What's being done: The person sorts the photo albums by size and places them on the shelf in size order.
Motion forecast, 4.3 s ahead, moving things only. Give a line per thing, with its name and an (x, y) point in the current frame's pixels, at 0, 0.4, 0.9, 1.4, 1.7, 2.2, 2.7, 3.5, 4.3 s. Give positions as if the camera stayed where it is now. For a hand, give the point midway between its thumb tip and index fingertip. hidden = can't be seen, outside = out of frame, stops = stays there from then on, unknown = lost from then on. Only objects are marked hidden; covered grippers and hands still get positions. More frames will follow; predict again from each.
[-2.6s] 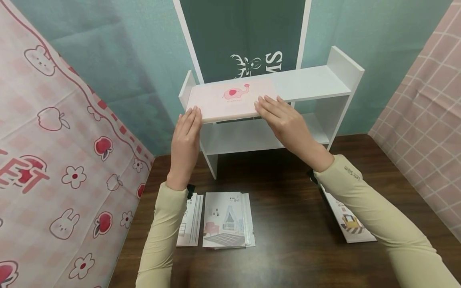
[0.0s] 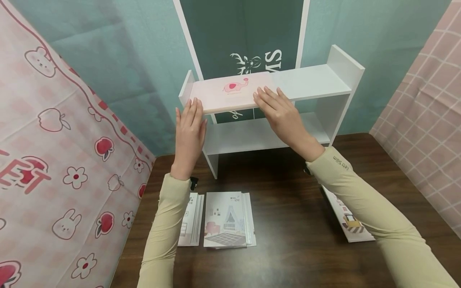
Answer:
right hand: (264, 101) (264, 100) (262, 102) (263, 103) (264, 105) (265, 110) (269, 118) (276, 124) (273, 134)

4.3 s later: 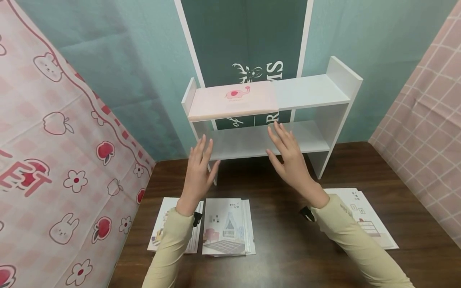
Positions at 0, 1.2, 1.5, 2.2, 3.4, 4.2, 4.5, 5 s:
left hand: (219, 152) (220, 166) (220, 169) (219, 173) (219, 181) (219, 186) (219, 189) (218, 192)
right hand: (274, 140) (274, 154) (272, 158) (272, 162) (270, 171) (265, 177) (264, 179) (263, 182)

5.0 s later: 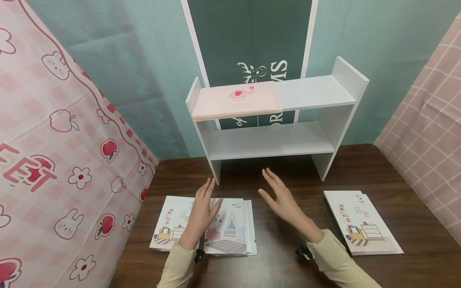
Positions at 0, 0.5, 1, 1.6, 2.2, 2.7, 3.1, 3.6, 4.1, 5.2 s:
left hand: (221, 191) (223, 196) (222, 199) (224, 204) (221, 208) (219, 210) (217, 213) (216, 216) stops
right hand: (266, 182) (267, 186) (264, 190) (261, 198) (260, 203) (258, 208) (258, 213) (260, 219) stops

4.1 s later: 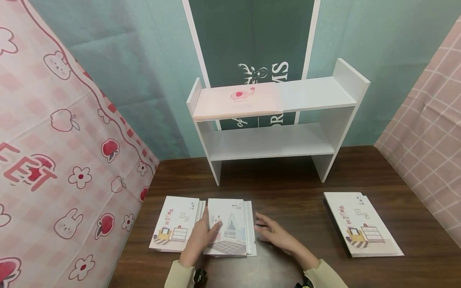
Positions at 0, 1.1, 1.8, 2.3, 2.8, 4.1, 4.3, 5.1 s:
left hand: (216, 217) (215, 220) (218, 223) (216, 223) (215, 223) (216, 228) stops
right hand: (261, 223) (261, 223) (260, 223) (259, 227) (259, 228) (258, 234) (257, 233) (259, 230)

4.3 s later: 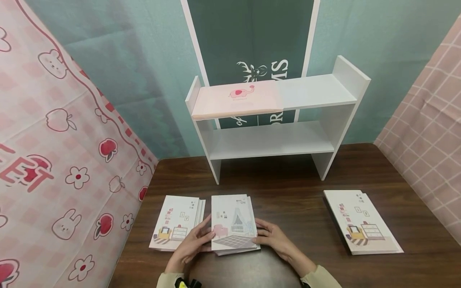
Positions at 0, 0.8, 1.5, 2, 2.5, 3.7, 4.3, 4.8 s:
stack of white albums with blue canopy bedroom cover: (233, 222) (233, 220) (232, 216) (233, 213) (234, 210) (234, 200) (234, 195) (233, 193)
left hand: (216, 227) (216, 227) (216, 225) (216, 221) (217, 217) (216, 207) (216, 203) (215, 201)
right hand: (257, 232) (259, 229) (258, 225) (259, 222) (260, 219) (260, 210) (261, 206) (260, 204)

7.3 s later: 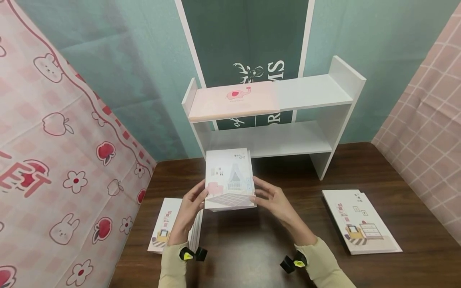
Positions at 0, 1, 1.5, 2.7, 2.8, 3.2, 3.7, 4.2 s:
stack of white albums with blue canopy bedroom cover: (229, 178) (227, 175) (227, 173) (226, 170) (226, 170) (227, 169) stops
left hand: (211, 186) (207, 181) (207, 179) (218, 188) (219, 190) stops
right hand: (256, 190) (251, 190) (252, 189) (245, 194) (246, 194) (246, 193) (245, 191) (245, 188)

